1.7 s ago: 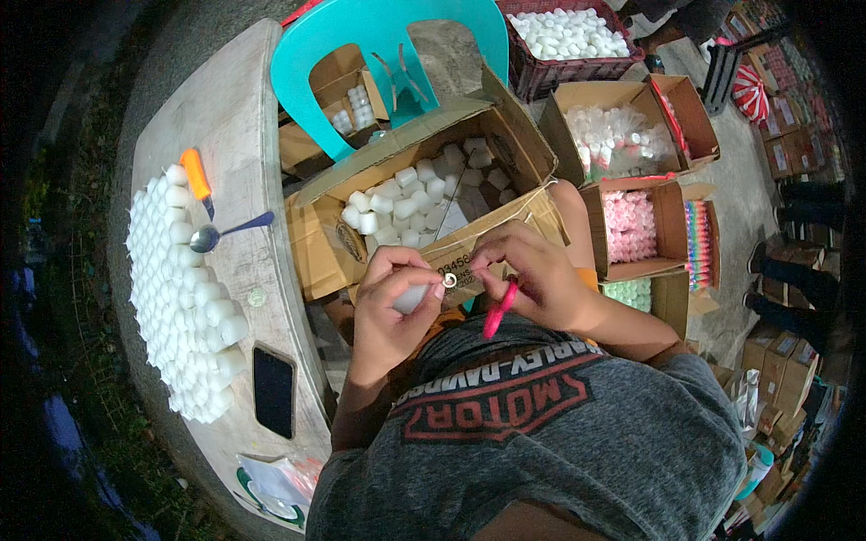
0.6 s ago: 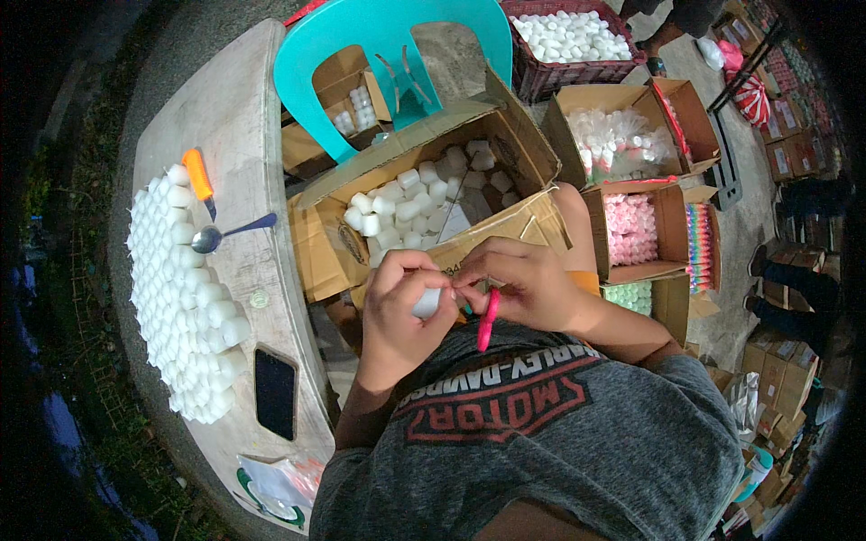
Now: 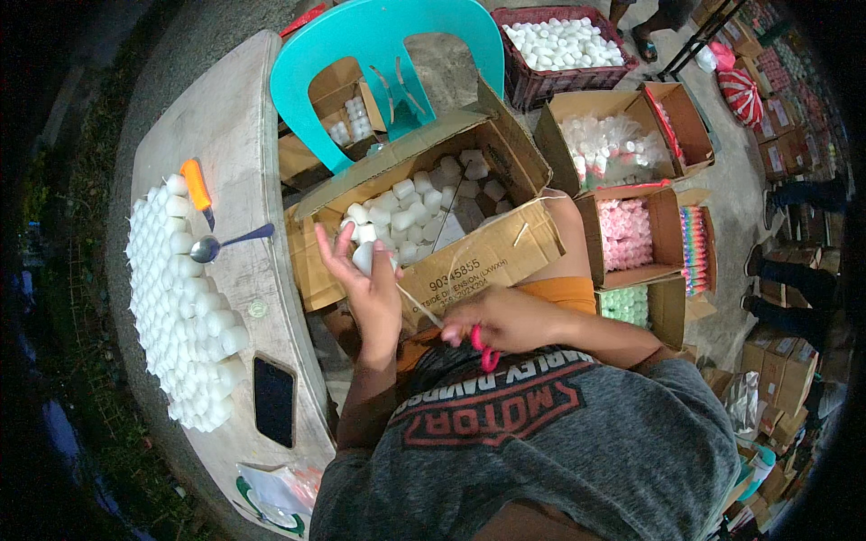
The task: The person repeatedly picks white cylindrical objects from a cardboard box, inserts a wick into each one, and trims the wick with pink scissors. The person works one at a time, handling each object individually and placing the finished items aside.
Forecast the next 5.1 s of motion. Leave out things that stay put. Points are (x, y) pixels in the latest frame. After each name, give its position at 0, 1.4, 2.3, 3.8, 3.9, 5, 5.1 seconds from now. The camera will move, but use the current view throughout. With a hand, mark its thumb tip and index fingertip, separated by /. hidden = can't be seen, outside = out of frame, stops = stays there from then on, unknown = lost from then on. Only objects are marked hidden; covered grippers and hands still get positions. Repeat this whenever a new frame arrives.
pink scissors: (483, 348) (464, 319) (530, 297) (526, 286) (522, 286) (489, 325) (489, 324)
white cylindrical candle: (367, 257) (402, 305) (413, 277) hidden hidden hidden hidden
white cylindrical candle: hidden hidden hidden (439, 205) (431, 211) (418, 280) (417, 279)
long white wick string: (421, 307) (457, 186) (499, 197) (500, 205) (497, 206) (486, 219) (487, 220)
left hand: (392, 250)/(354, 226) (404, 293)/(425, 246) (429, 269)/(440, 252) (432, 197)/(442, 193) (421, 199)/(432, 194) (446, 313)/(408, 260) (446, 309)/(410, 261)
right hand: (465, 334)/(449, 325) (462, 348)/(444, 317) (516, 312)/(506, 286) (513, 265)/(509, 255) (511, 264)/(505, 254) (469, 288)/(471, 277) (470, 286)/(472, 275)

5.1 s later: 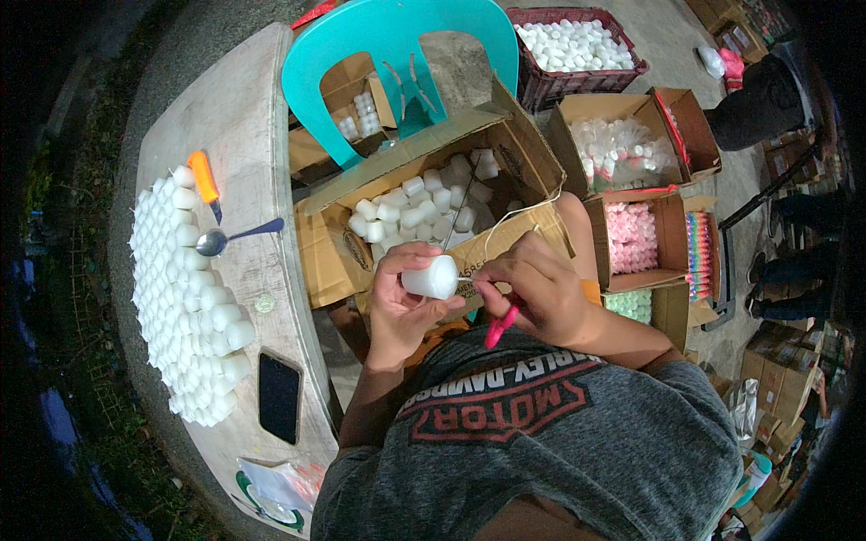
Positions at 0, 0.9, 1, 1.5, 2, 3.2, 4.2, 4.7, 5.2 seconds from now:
pink scissors: (502, 325) (509, 299) (509, 300) (510, 301) (488, 307) (526, 289) (507, 303) (506, 314) (512, 323)
white cylindrical candle: (430, 277) (422, 276) (427, 279) (425, 277) (431, 271) (438, 309) (455, 308) (454, 305) (446, 299)
long white wick string: (503, 220) (469, 271) (469, 272) (468, 272) (473, 274) (474, 270) (542, 223) stops
left hand: (459, 309)/(423, 259) (460, 308)/(423, 253) (464, 311)/(429, 257) (462, 310)/(415, 255) (465, 278)/(371, 215) (440, 280)/(454, 286) (468, 283)/(473, 285) (460, 282)/(466, 284) (470, 284)/(470, 282)
right hand: (484, 286)/(487, 275) (498, 284)/(491, 266) (502, 282)/(493, 267) (496, 282)/(491, 265) (474, 289)/(469, 257) (510, 279)/(505, 266) (494, 295)/(491, 280) (487, 299)/(487, 277) (493, 295)/(499, 277)

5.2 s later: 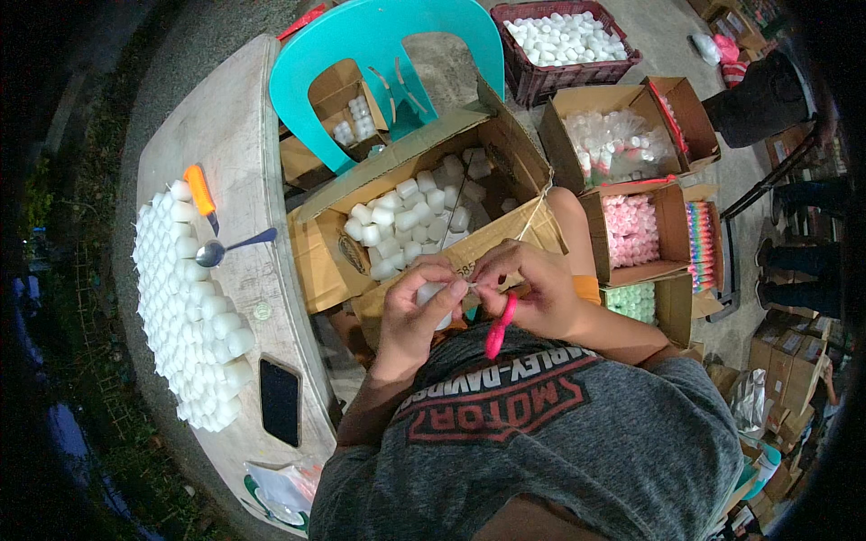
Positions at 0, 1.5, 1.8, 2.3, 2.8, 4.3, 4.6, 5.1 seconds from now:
pink scissors: (499, 325) (515, 325) (530, 331) (509, 332) (619, 211) (480, 325) (486, 310) (572, 312)
white cylindrical candle: (434, 302) (436, 334) (417, 330) (308, 267) (346, 273) (422, 306) (411, 291) (455, 276)
long white wick string: (528, 225) (469, 306) (464, 305) (408, 286) (416, 158) (474, 202) (461, 180) (497, 188)
left hand: (457, 286)/(458, 284) (454, 312)/(452, 309) (439, 305)/(433, 302) (324, 247)/(282, 235) (339, 260)/(355, 250) (432, 309)/(459, 265) (429, 291)/(444, 252) (474, 285)/(468, 276)
right hand: (480, 297)/(485, 279) (484, 319)/(483, 306) (498, 328)/(500, 315) (492, 315)/(472, 312) (626, 168)/(589, 164) (478, 352)/(450, 321) (478, 332)/(460, 309) (534, 320)/(519, 281)

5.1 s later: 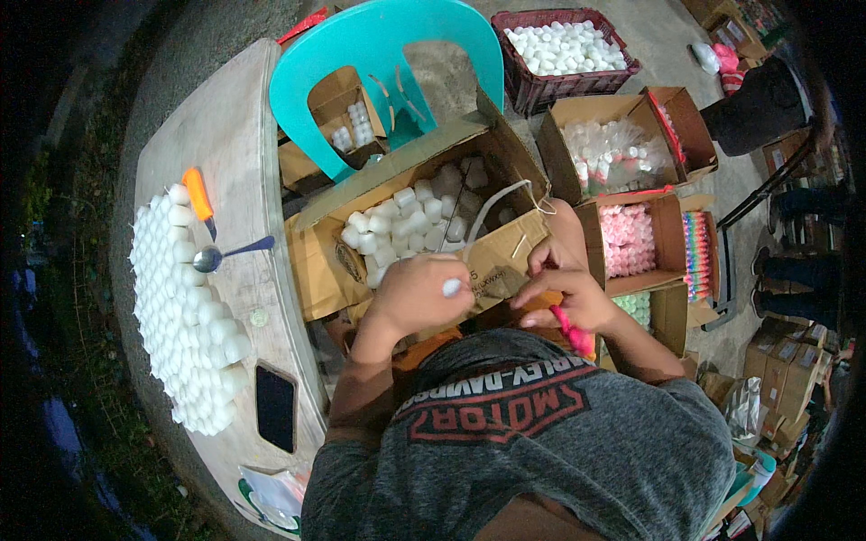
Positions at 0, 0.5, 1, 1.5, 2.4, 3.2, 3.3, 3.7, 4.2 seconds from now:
pink scissors: (566, 325) (540, 290) (552, 284) (505, 297) (486, 337) (482, 320) (483, 321) (501, 311) (492, 312)
white cylindrical candle: hidden hidden hidden (434, 275) (421, 295) (427, 300) (428, 303) (423, 294) (408, 293)
long white wick string: (494, 200) (517, 250) (526, 236) (466, 275) (518, 245) (514, 241) (515, 242) (461, 287) (451, 291)
left hand: (469, 297)/(463, 287) (417, 228)/(413, 221) (470, 215)/(463, 212) (418, 292)/(432, 250) (439, 325)/(418, 284) (444, 323)/(427, 280) (444, 328)/(428, 282) (443, 324)/(415, 275) (431, 323)/(381, 244)
right hand: (528, 332)/(514, 293) (533, 263)/(524, 253) (563, 269)/(554, 242) (487, 283)/(481, 268) (466, 310)/(475, 300) (470, 306)/(469, 284) (470, 310)/(469, 288) (487, 298)/(486, 283) (475, 299)/(471, 273)

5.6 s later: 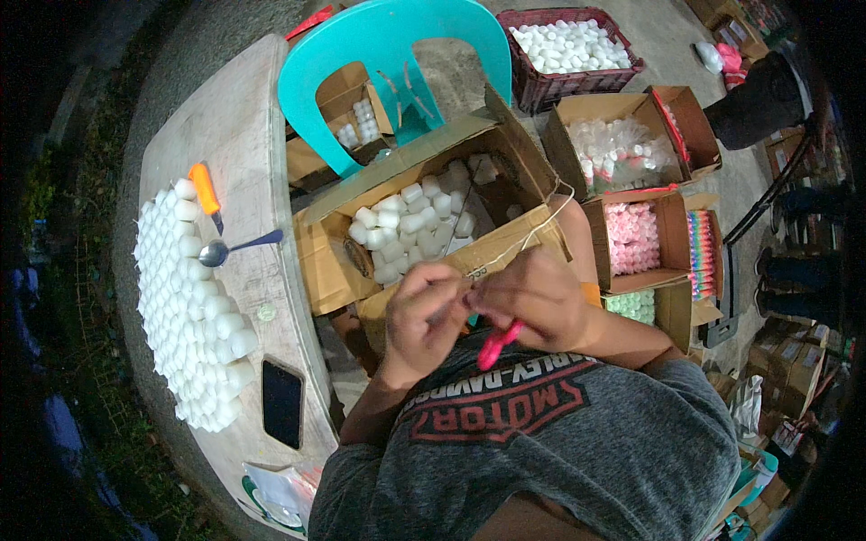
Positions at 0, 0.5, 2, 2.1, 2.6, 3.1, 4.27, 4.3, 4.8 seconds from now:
pink scissors: (497, 345) (512, 336) (513, 326) (516, 325) (517, 323) (528, 288) (482, 322) (482, 323) (524, 326)
white cylindrical candle: hidden (442, 315) (428, 315) (428, 316) (395, 298) (438, 288) (427, 308) (427, 308) (377, 274)
long white wick string: (524, 239) (541, 228) (491, 225) (490, 224) (469, 243) (519, 214) (495, 241) (495, 241) (470, 208)
left hand: (466, 294)/(465, 285) (464, 312)/(463, 311) (466, 304)/(456, 295) (463, 308)/(456, 299) (428, 286)/(411, 270) (437, 277)/(441, 262) (426, 314)/(454, 281) (427, 314)/(456, 281) (397, 267)/(408, 259)
right hand: (491, 311)/(483, 296) (489, 319)/(489, 306) (477, 316)/(479, 300) (482, 317)/(483, 303) (485, 317)/(470, 262) (530, 267)/(498, 242) (482, 357)/(455, 321) (482, 355)/(456, 322) (515, 308)/(501, 279)

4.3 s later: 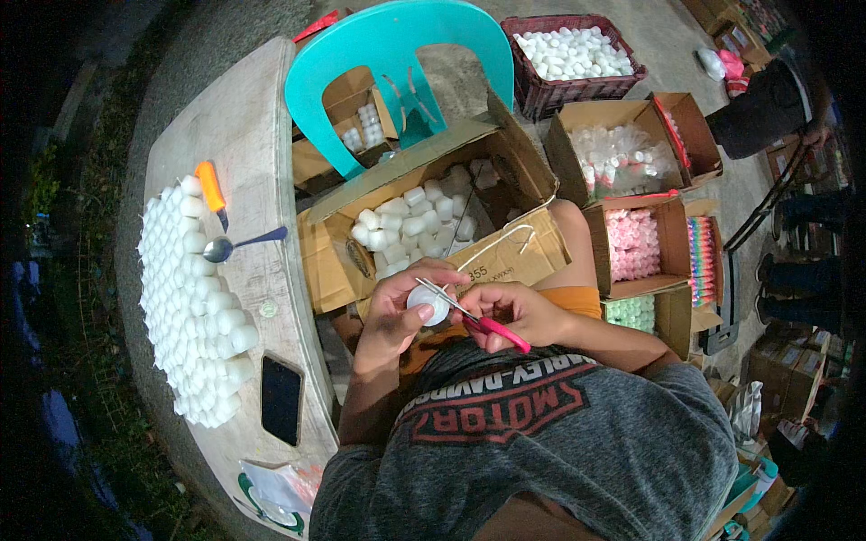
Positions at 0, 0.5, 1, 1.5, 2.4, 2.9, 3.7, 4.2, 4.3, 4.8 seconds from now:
pink scissors: (480, 321) (522, 325) (526, 283) (554, 307) (477, 290) (478, 316) (488, 311) (479, 308) (476, 305) (490, 297)
white cylindrical candle: (426, 304) (378, 272) hidden hidden hidden hidden hidden hidden hidden hidden
white cylindrical candle: hidden hidden hidden hidden (425, 249) (434, 273) (436, 278) (427, 276) (420, 280) (425, 303)
long white wick string: (494, 239) (471, 208) (517, 204) (517, 214) (511, 209) (514, 217) (512, 220) (503, 215) (495, 221) (462, 283)
left hand: (426, 310)/(455, 279) (398, 266)/(409, 258) (424, 258)/(420, 257) (486, 237)/(491, 224) (399, 242)/(429, 233) (403, 275)/(428, 258) (449, 299)/(416, 251) (408, 281)/(414, 254) (400, 266)/(421, 255) (450, 298)/(451, 296)
right hand: (480, 352)/(455, 320) (514, 307)/(500, 277) (528, 273)/(518, 259) (559, 287)/(549, 273) (475, 271)/(463, 255) (466, 290)/(460, 270) (484, 294)/(476, 271) (478, 294)/(467, 265) (481, 290)/(462, 259) (494, 291)/(490, 270)

